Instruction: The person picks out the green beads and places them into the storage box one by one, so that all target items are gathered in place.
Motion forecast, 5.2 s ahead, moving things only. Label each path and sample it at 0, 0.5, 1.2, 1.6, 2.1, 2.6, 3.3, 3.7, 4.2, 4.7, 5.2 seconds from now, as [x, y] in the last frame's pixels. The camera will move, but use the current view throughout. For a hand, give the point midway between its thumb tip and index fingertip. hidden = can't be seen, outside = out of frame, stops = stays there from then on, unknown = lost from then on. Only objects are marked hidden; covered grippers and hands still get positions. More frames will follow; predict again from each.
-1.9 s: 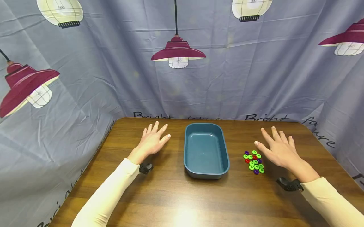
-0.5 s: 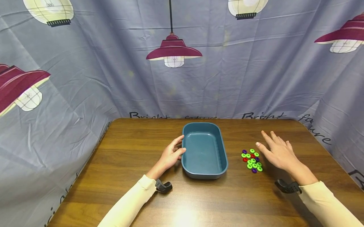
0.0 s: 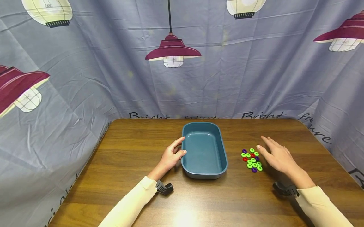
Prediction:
green ring bead: [257, 154] [257, 154] [256, 154] [257, 154] [258, 152] [253, 147] [229, 143] [211, 145] [196, 153] [191, 158] [191, 164]
right hand: [264, 141] [262, 152] [261, 155] [262, 155] [262, 153] [258, 148] [233, 144] [214, 147] [199, 155] [194, 160] [195, 166]

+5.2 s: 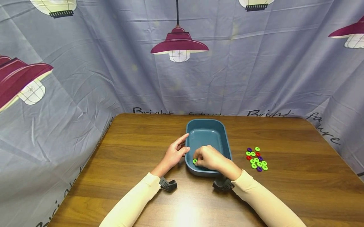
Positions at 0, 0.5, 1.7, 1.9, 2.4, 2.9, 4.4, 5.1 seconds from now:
right hand: [199, 164] [199, 164] [200, 156] [207, 150] [242, 138] [261, 145] [261, 151] [260, 148]

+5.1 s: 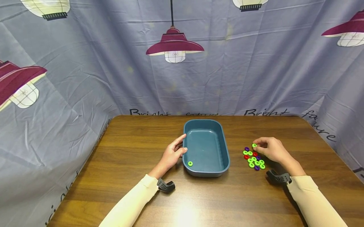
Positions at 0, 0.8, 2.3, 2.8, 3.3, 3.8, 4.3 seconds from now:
green ring bead: [254, 146] [242, 140] [198, 151] [196, 156] [196, 158] [196, 161] [194, 163]
right hand: [258, 147] [246, 141] [202, 154] [199, 158] [199, 161] stops

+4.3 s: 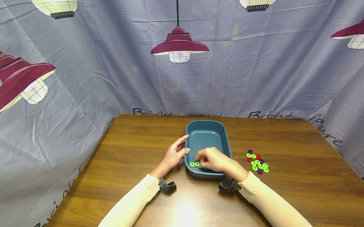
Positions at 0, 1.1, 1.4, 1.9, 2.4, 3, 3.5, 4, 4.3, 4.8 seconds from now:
green ring bead: [254, 156] [254, 156] [254, 156] [254, 156] [254, 156] [253, 156] [253, 155] [253, 153] [251, 149] [237, 142]
right hand: [202, 165] [212, 149] [231, 143] [255, 150] [258, 155] [256, 157] [256, 157] [256, 154] [253, 150] [240, 143]

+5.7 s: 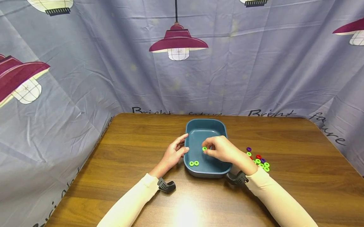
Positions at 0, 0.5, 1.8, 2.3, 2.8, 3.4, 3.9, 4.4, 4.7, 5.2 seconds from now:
green ring bead: [205, 149] [200, 155] [200, 161] stops
right hand: [207, 151] [203, 157] [203, 163] [203, 162] [204, 154] [225, 142] [245, 147] [252, 151] stops

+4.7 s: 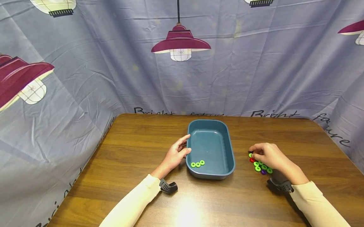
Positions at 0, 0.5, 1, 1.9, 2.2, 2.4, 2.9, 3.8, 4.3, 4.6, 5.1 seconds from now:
green ring bead: [251, 155] [251, 154] [251, 154] [249, 150] [245, 147] [241, 144] [224, 141] [205, 152] [202, 155] [202, 157] [201, 159]
right hand: [254, 155] [254, 155] [254, 156] [253, 152] [249, 148] [245, 145] [228, 142] [209, 154] [205, 157] [206, 158] [208, 160]

